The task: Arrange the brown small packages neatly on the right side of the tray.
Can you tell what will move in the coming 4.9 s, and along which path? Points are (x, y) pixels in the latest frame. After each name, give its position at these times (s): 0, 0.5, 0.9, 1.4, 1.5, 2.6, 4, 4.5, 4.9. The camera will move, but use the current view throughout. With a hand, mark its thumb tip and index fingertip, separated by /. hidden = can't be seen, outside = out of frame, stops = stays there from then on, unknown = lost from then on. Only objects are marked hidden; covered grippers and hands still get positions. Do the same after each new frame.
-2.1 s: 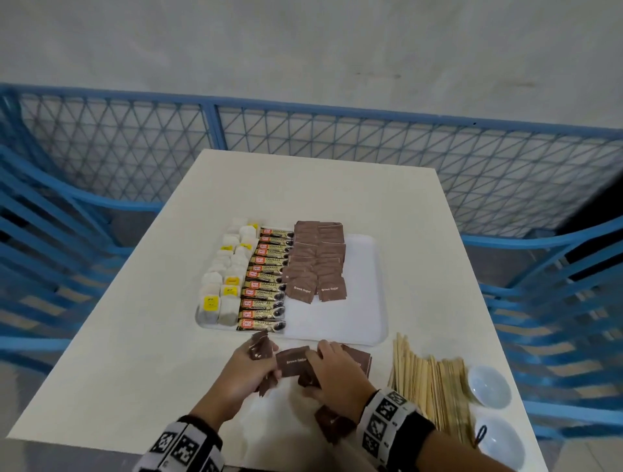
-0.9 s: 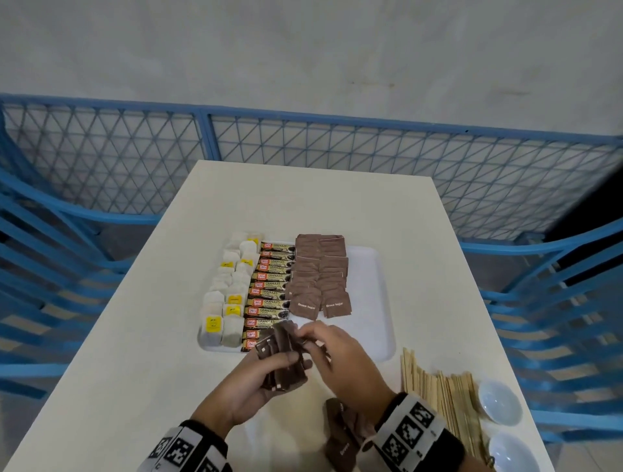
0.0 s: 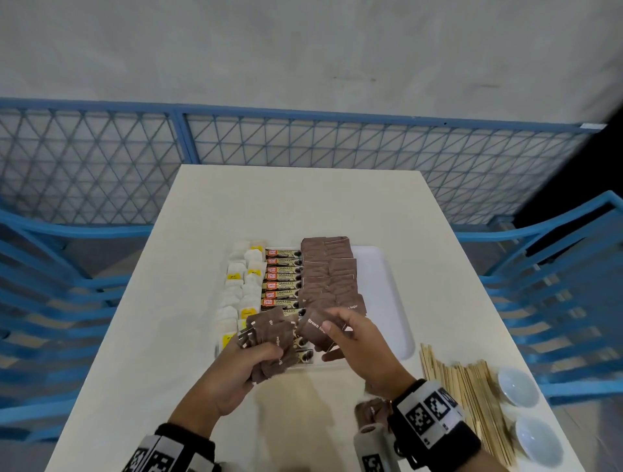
handful of brown sugar packets: (269, 343) (286, 345) (263, 346) (257, 343) (256, 344) (270, 346) (280, 341) (286, 351) (272, 348)
brown sugar packet: (319, 329) (321, 330) (340, 312) (319, 313) (319, 314) (319, 316) (319, 316) hidden hidden
brown sugar packet: hidden hidden hidden hidden hidden (340, 310) hidden (354, 309) hidden
brown sugar packet: hidden hidden hidden hidden hidden hidden hidden (303, 317) (325, 318)
left hand: (282, 354)/(294, 332) (305, 356)/(312, 339) (278, 348)/(275, 322) (280, 335)/(270, 317) (272, 337)/(269, 317) (286, 338)/(288, 322) (292, 335)/(296, 320) (300, 332)/(302, 322) (279, 344)/(283, 329)
right hand: (323, 322)/(315, 317) (326, 343)/(323, 337) (344, 325)/(352, 323) (325, 321)/(336, 319) (325, 321)/(335, 319) (338, 325)/(334, 306) (335, 304)/(338, 306) (311, 326)/(318, 325) (336, 323)/(340, 316)

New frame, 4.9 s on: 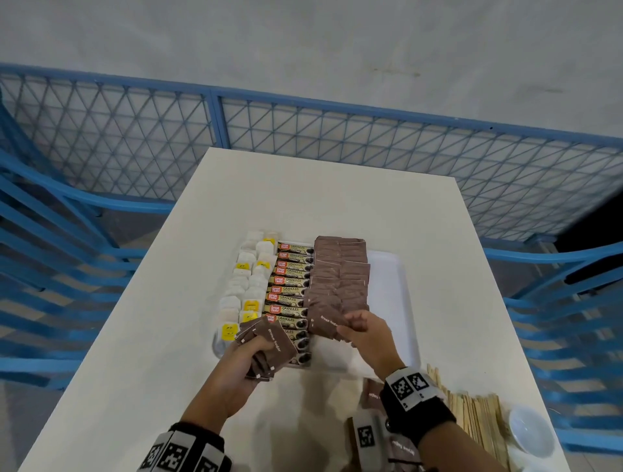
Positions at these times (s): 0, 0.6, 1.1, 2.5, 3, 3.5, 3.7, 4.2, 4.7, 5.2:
handful of brown sugar packets: (267, 346) (276, 343) (272, 348) (280, 343) (262, 346) (272, 345) (275, 345) (274, 349) (282, 348) (285, 346)
brown sugar packet: hidden hidden (304, 331) (358, 328) (358, 328) (358, 328) (358, 328) (358, 328) hidden hidden
brown sugar packet: hidden hidden hidden (305, 332) (339, 328) (324, 328) (324, 328) (325, 331) stops
brown sugar packet: hidden hidden hidden hidden hidden hidden hidden (309, 330) (360, 334) (355, 333)
left hand: (274, 343)/(280, 329) (284, 344)/(282, 324) (291, 342)/(296, 329) (296, 339)/(298, 323) (266, 334)/(278, 323) (281, 339)/(282, 324) (285, 340)/(283, 322) (288, 338)/(292, 328) (289, 349)/(292, 334) (294, 347)/(291, 328)
right hand: (338, 329)/(343, 323) (331, 325)/(339, 307) (306, 334)/(315, 334) (299, 346)/(306, 344) (340, 335)/(337, 328) (328, 335)/(334, 316) (328, 331)/(338, 310) (309, 340)/(312, 338) (363, 341)/(364, 331) (358, 335)/(372, 312)

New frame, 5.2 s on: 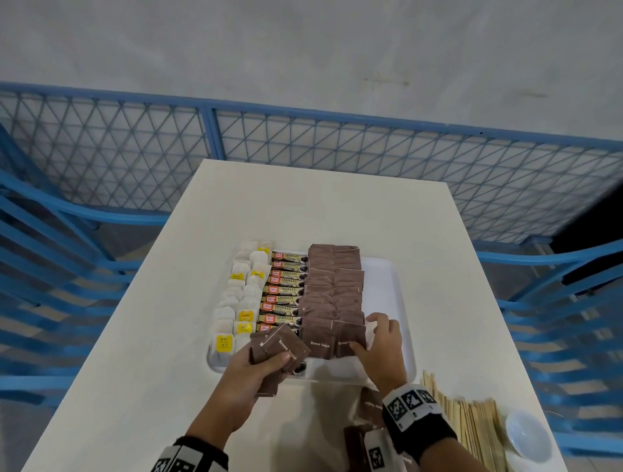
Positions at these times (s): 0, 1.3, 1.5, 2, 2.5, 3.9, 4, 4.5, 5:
handful of brown sugar packets: (278, 356) (277, 358) (284, 356) (290, 367) (293, 366) (327, 359) (329, 362) (332, 360) (325, 365)
pile of brown sugar packets: (358, 440) (358, 440) (358, 440) (358, 440) (358, 440) (358, 440) (358, 440) (358, 440) (375, 467)
brown sugar packet: hidden (320, 347) (322, 355) (324, 361) (324, 361) hidden hidden hidden hidden
brown sugar packet: hidden hidden hidden (327, 338) (352, 351) (354, 362) stops
left hand: (288, 357)/(284, 338) (286, 357)/(288, 345) (293, 359)/(292, 346) (295, 363)/(308, 349) (300, 363)/(303, 346) (325, 361)/(336, 351) (328, 361)/(336, 348) (336, 383)/(336, 361) (357, 436)/(356, 412)
right hand: (353, 342)/(366, 319) (321, 346)/(327, 336) (317, 331)/(324, 330) (332, 344)/(335, 342) (359, 345)/(356, 339) (355, 368)/(356, 356) (352, 366)/(355, 352) (370, 358)/(372, 354) (379, 411)/(388, 390)

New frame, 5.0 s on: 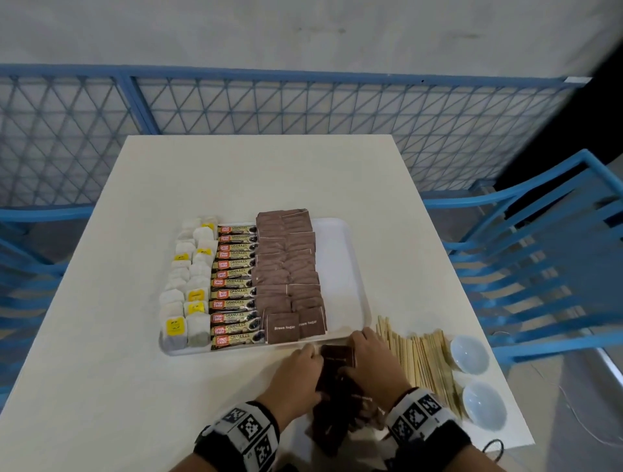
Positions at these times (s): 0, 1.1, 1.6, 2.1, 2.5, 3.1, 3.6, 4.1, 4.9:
pile of brown sugar packets: (339, 409) (348, 415) (345, 409) (350, 398) (350, 398) (334, 398) (326, 355) (274, 312) (207, 322)
left hand: (320, 386)/(319, 365) (304, 348)/(304, 334) (321, 382)/(342, 367) (336, 433)/(335, 391) (321, 404)/(326, 392) (309, 402)/(313, 387) (302, 374)/(308, 374) (274, 293)/(288, 289) (225, 303)/(229, 293)
right hand: (339, 360)/(347, 339) (302, 364)/(311, 354) (349, 401)/(360, 364) (361, 369)/(367, 354) (364, 383)/(358, 359) (349, 388)/(346, 373) (328, 343)/(329, 330) (276, 300)/(281, 287) (320, 286)/(322, 282)

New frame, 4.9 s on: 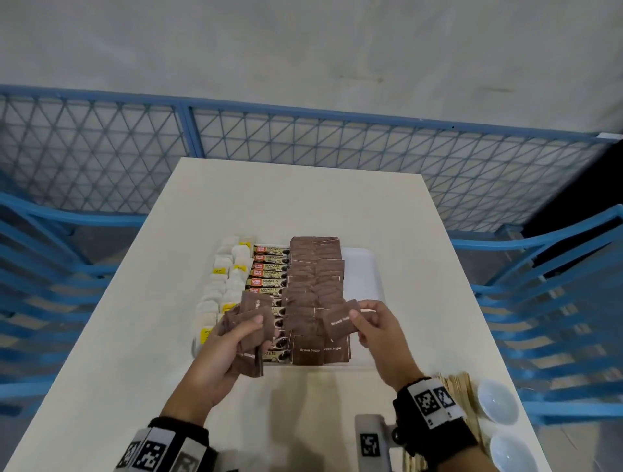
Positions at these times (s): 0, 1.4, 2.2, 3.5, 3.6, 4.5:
pile of brown sugar packets: (250, 333) (243, 348) (246, 348) (248, 354) (250, 355) (256, 363)
brown sugar packet: (342, 320) (277, 335) (340, 351) (335, 350) (334, 351) hidden
left hand: (263, 318)/(267, 309) (268, 336)/(265, 319) (254, 328)/(262, 320) (257, 339)/(267, 318) (260, 340)/(267, 319) (270, 346)/(275, 332)
right hand: (351, 313)/(353, 309) (277, 342)/(283, 337) (347, 352)/(350, 352) (345, 357)/(351, 355) (344, 357)/(351, 356) (295, 335)/(295, 332)

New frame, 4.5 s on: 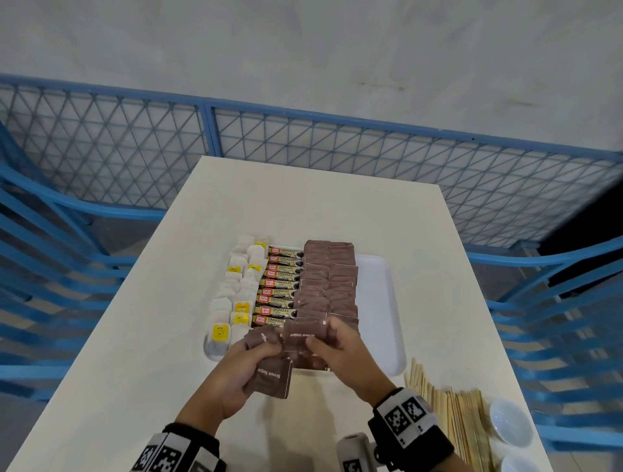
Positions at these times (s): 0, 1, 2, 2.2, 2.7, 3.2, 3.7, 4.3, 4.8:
pile of brown sugar packets: (269, 363) (248, 333) (250, 334) (256, 337) (257, 335) (255, 335) (255, 336) (263, 340) (281, 348)
brown sugar packet: hidden (276, 355) (307, 357) (305, 361) (306, 359) (304, 353) (302, 356) (306, 353) (309, 354)
left hand: (282, 347)/(288, 334) (272, 336)/(270, 318) (258, 334)/(257, 320) (265, 338)/(262, 323) (265, 337)/(264, 323) (265, 335)/(262, 321) (265, 336)/(262, 323) (267, 340)/(270, 328) (286, 343)/(298, 334)
right hand: (307, 338)/(308, 335) (295, 333)/(299, 332) (306, 349)/(305, 342) (304, 351)/(304, 344) (306, 349)/(307, 344) (306, 347)/(301, 344) (306, 358)/(304, 345) (305, 344)/(305, 319) (314, 339)/(311, 314)

